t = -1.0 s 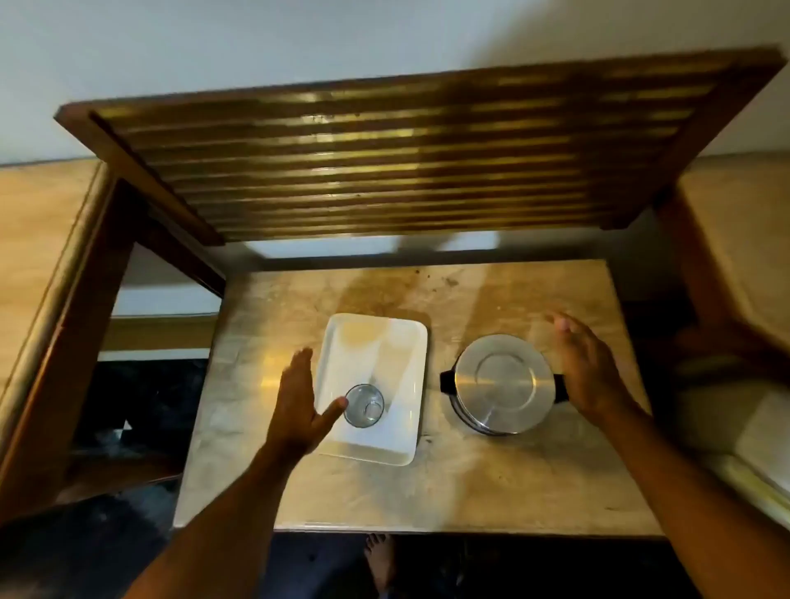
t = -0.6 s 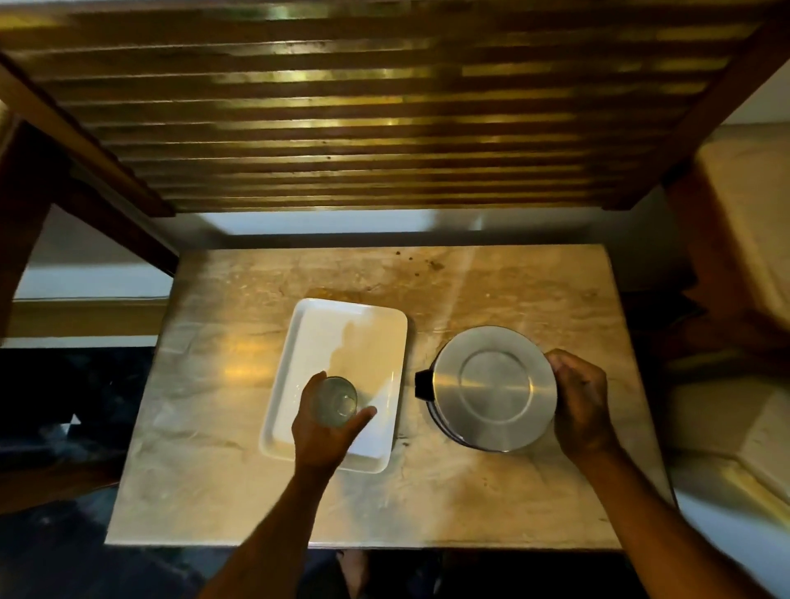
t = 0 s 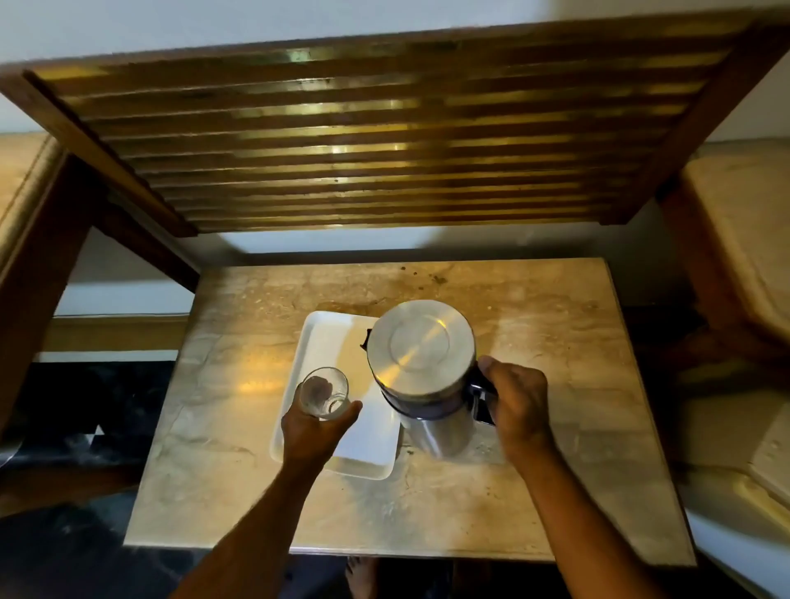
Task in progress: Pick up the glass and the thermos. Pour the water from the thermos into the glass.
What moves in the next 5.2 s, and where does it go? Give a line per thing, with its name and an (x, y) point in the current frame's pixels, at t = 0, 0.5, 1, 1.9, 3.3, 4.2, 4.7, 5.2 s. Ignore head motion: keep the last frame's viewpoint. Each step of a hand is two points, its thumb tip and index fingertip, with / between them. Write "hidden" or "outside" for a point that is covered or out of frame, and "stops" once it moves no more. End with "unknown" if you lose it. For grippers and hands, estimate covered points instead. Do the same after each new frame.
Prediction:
clear drinking glass: (325, 395) (243, 322) hidden hidden hidden hidden hidden hidden
steel thermos with blue handle: (427, 377) (433, 310) hidden hidden hidden hidden hidden hidden
left hand: (359, 407)/(329, 388) (312, 352)/(266, 316) unknown
right hand: (479, 363)/(478, 400) (581, 170)/(559, 276) unknown

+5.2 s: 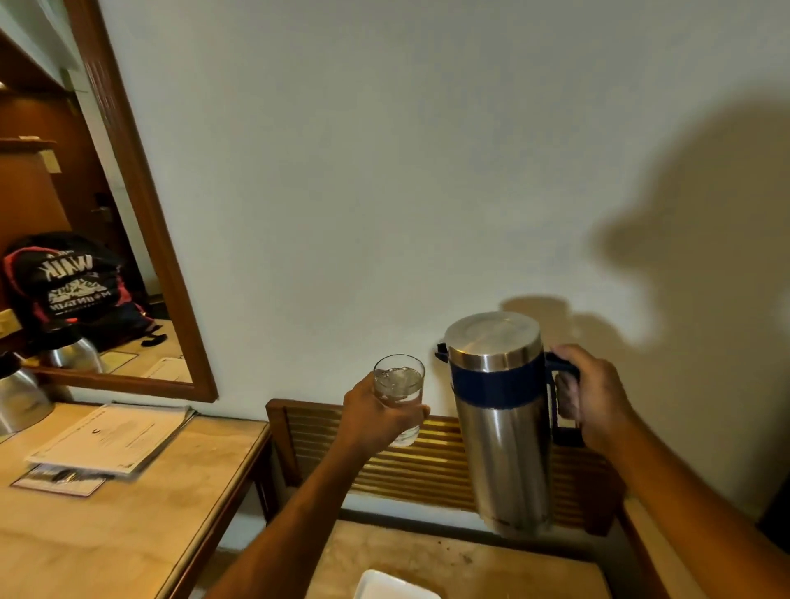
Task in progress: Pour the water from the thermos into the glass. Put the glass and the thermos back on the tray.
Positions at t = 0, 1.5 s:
clear drinking glass: (399, 398) outside
steel thermos with blue handle: (504, 421) outside
left hand: (432, 408)/(408, 379) outside
right hand: (556, 347)/(543, 373) outside

